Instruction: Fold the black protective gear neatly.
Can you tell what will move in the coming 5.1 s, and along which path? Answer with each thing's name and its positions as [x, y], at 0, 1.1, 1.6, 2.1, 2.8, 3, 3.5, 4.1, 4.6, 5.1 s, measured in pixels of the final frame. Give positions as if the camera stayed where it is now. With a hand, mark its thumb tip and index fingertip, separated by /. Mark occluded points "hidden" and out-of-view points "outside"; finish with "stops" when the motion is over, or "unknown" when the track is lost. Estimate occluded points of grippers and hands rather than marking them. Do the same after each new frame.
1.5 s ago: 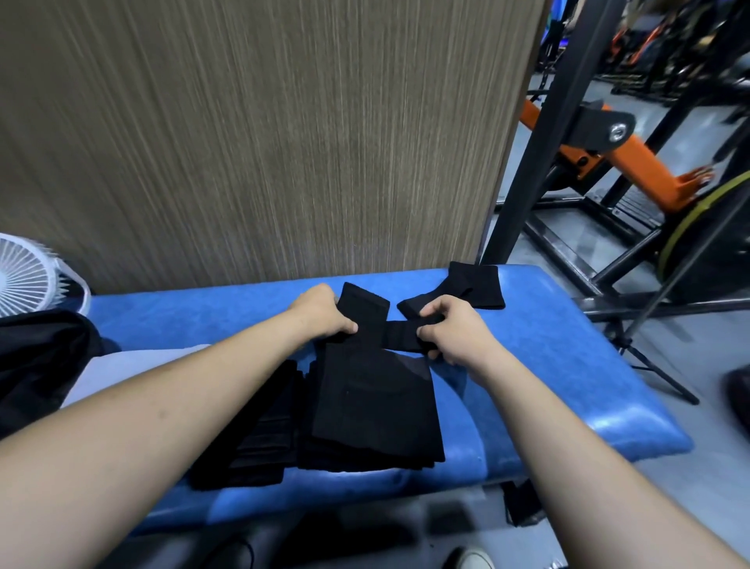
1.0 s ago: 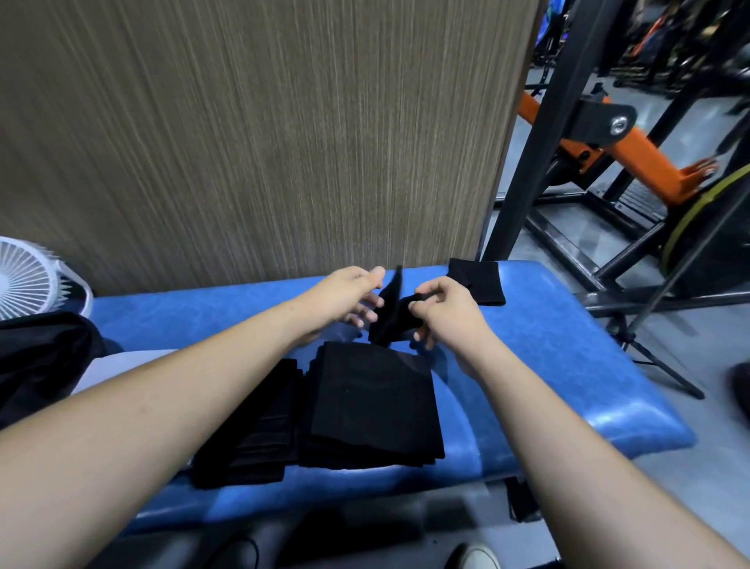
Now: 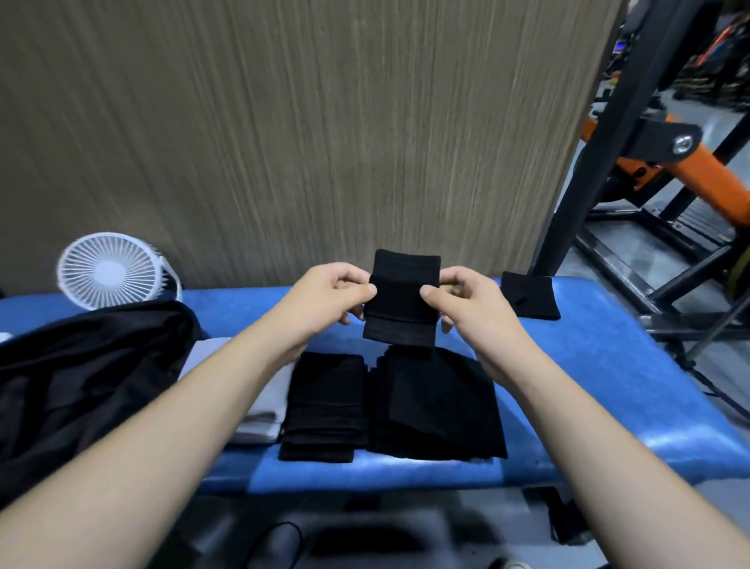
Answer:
black wrist wrap: [402, 297] [334, 373] [319, 387] [332, 381] stops
black wrist wrap: [530, 296] [530, 296] [530, 296] [530, 296] [524, 296] [522, 298] [513, 310] [503, 317] [459, 328] [452, 321]
left hand: [373, 291]/[375, 290] [313, 363]/[314, 343] [318, 377]/[317, 351] [349, 328]/[355, 321] [491, 316]/[460, 305] [485, 323]/[464, 302] [425, 306]/[420, 301] [402, 318]/[399, 313] stops
right hand: [422, 289]/[424, 284] [324, 376]/[331, 333] [319, 407]/[326, 358] [366, 344]/[369, 321] [546, 313]/[557, 298] [539, 311]/[539, 307] [540, 329]/[555, 307] [527, 305]/[532, 318] [476, 315]/[488, 306] [460, 306]/[479, 284]

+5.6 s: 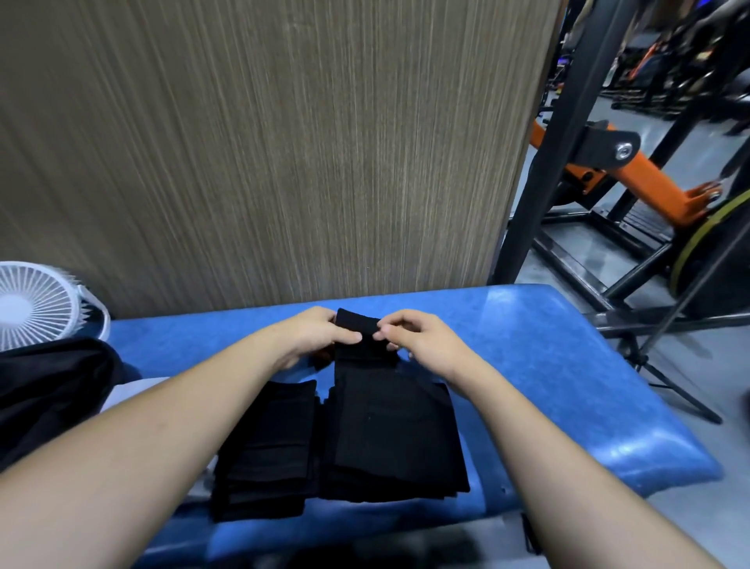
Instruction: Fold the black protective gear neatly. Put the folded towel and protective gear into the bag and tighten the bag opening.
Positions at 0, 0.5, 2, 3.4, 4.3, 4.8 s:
black wrist wrap: [364, 341] [291, 318] [250, 394] [270, 427] hidden hidden
folded gray towels: [135, 393] [135, 393] [135, 393] [135, 393] [135, 393] [186, 435]
left hand: [363, 337]/[361, 338] [303, 290]/[318, 289] [245, 358]/[256, 345] [259, 417]/[264, 392] [107, 527]/[114, 546] [104, 498]/[115, 499]
right hand: [385, 330]/[381, 331] [338, 308]/[341, 283] [276, 383]/[280, 345] [254, 448]/[265, 390] [145, 431]/[171, 357] [137, 463]/[181, 421]

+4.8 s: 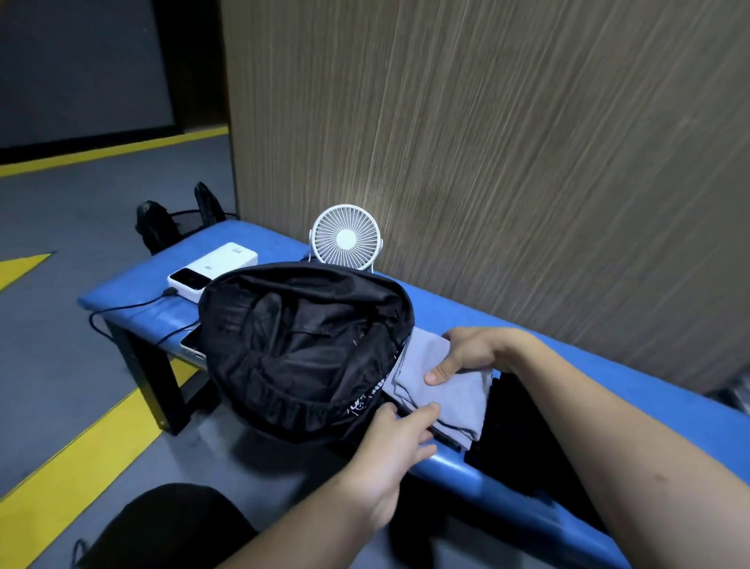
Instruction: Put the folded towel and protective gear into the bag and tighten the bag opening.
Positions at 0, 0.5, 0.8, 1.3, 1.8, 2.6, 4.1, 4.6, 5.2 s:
stack of black wrist wraps: [510, 432] [510, 432] [510, 432] [510, 432] [510, 432] [510, 432] [510, 432] [521, 434] [498, 453]
folded gray towels: [441, 387] [465, 356] [471, 341] [350, 276] [354, 318] [338, 335] [397, 331] stops
left hand: [445, 407]/[429, 409] [468, 377]/[430, 358] [461, 359]/[429, 325] [330, 266]/[320, 240] [337, 320]/[340, 305] [308, 328]/[310, 308] [473, 374]/[480, 365] [533, 434]/[516, 385] [510, 427]/[480, 394]
right hand: [426, 390]/[435, 374] [458, 353]/[443, 342] [474, 328]/[448, 324] [363, 266]/[346, 262] [359, 316]/[365, 316] [314, 343]/[312, 316] [505, 395]/[491, 355] [522, 482]/[509, 368] [495, 508]/[490, 383]

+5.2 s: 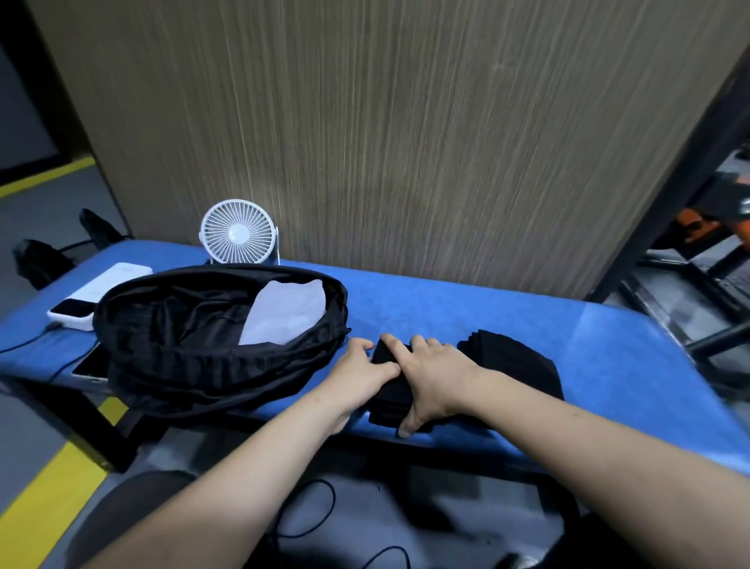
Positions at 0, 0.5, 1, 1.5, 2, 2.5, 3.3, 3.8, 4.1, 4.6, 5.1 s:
stack of black wrist wraps: [395, 389] [371, 422] [354, 406] [200, 277] [208, 305] [209, 318] [245, 303] stops
stack of black knee sleeves: [516, 370] [516, 370] [516, 370] [516, 370] [516, 370] [516, 370] [516, 370] [516, 370] [516, 370] [516, 370] [531, 388]
left hand: [401, 364]/[377, 344] [370, 388]/[388, 410] [359, 392]/[363, 393] [189, 255]/[213, 272] [205, 279]/[212, 308] [207, 296]/[188, 324] [143, 334]/[173, 326] [150, 329]/[187, 318] [168, 306]/[190, 306] [379, 299]/[381, 297] [503, 374]/[457, 346]
right hand: [401, 436]/[386, 333] [385, 465]/[358, 356] [351, 479]/[345, 332] [224, 252]/[230, 225] [217, 284]/[221, 284] [218, 300]/[239, 294] [180, 345]/[192, 337] [210, 334]/[209, 324] [219, 320]/[210, 303] [435, 315]/[419, 291] [505, 394]/[500, 333]

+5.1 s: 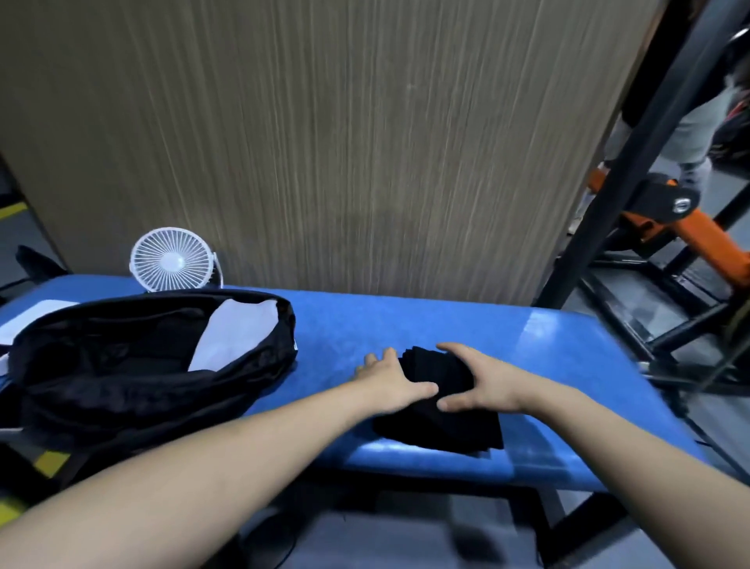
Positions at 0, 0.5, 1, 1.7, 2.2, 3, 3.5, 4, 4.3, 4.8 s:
stack of black knee sleeves: [441, 401] [432, 414] [353, 319] [101, 306] [98, 320] [106, 346] [98, 362] [95, 369] [96, 370] [108, 374]
black drawstring bag: [146, 370] [146, 370] [146, 370] [146, 370] [146, 370] [146, 370] [148, 381] [164, 382] [163, 379] [128, 368]
left hand: [436, 387]/[395, 361] [424, 394]/[394, 356] [299, 283]/[324, 300] [49, 269]/[59, 261] [63, 288]/[79, 291] [94, 321]/[102, 313] [55, 334]/[73, 331] [60, 342]/[81, 338] [67, 331]/[95, 324] [46, 290]/[59, 298]
right hand: [438, 407]/[437, 344] [421, 416]/[422, 388] [339, 306]/[360, 283] [109, 274]/[135, 274] [105, 290]/[146, 303] [64, 337]/[71, 296] [74, 375]/[65, 319] [74, 379]/[64, 330] [77, 381]/[65, 344] [78, 377]/[70, 337]

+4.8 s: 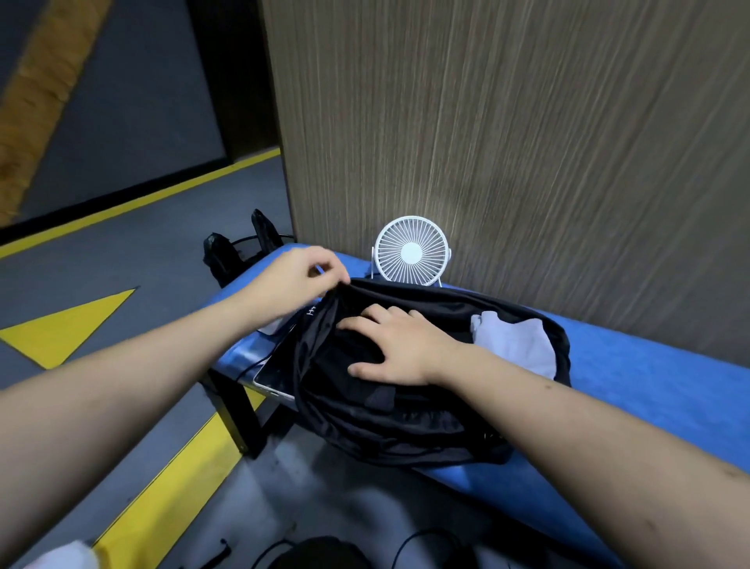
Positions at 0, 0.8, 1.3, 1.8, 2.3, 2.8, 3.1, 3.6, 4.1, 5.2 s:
stack of black knee sleeves: [357, 361] [347, 364] [371, 339] [371, 339] hidden hidden hidden hidden hidden hidden
black drawstring bag: [424, 381] [413, 392] [407, 397] [427, 412] [476, 451] [573, 568] [532, 491] [499, 446] [571, 462] hidden
left hand: [336, 272]/[347, 282] [296, 372]/[299, 375] [293, 352]/[294, 361] [312, 327]/[286, 314] [294, 299]/[309, 258] [363, 329]/[430, 300] [330, 330]/[353, 334] [344, 322]/[367, 328] [335, 184]/[333, 171] [412, 230]/[451, 224]
right hand: [350, 365]/[340, 319] [330, 397]/[310, 361] [323, 405]/[320, 387] [432, 382]/[429, 365] [469, 365]/[470, 338] [501, 371]/[490, 305] [527, 400]/[508, 334] [517, 439]/[495, 390] [610, 393]/[627, 353] [725, 400]/outside

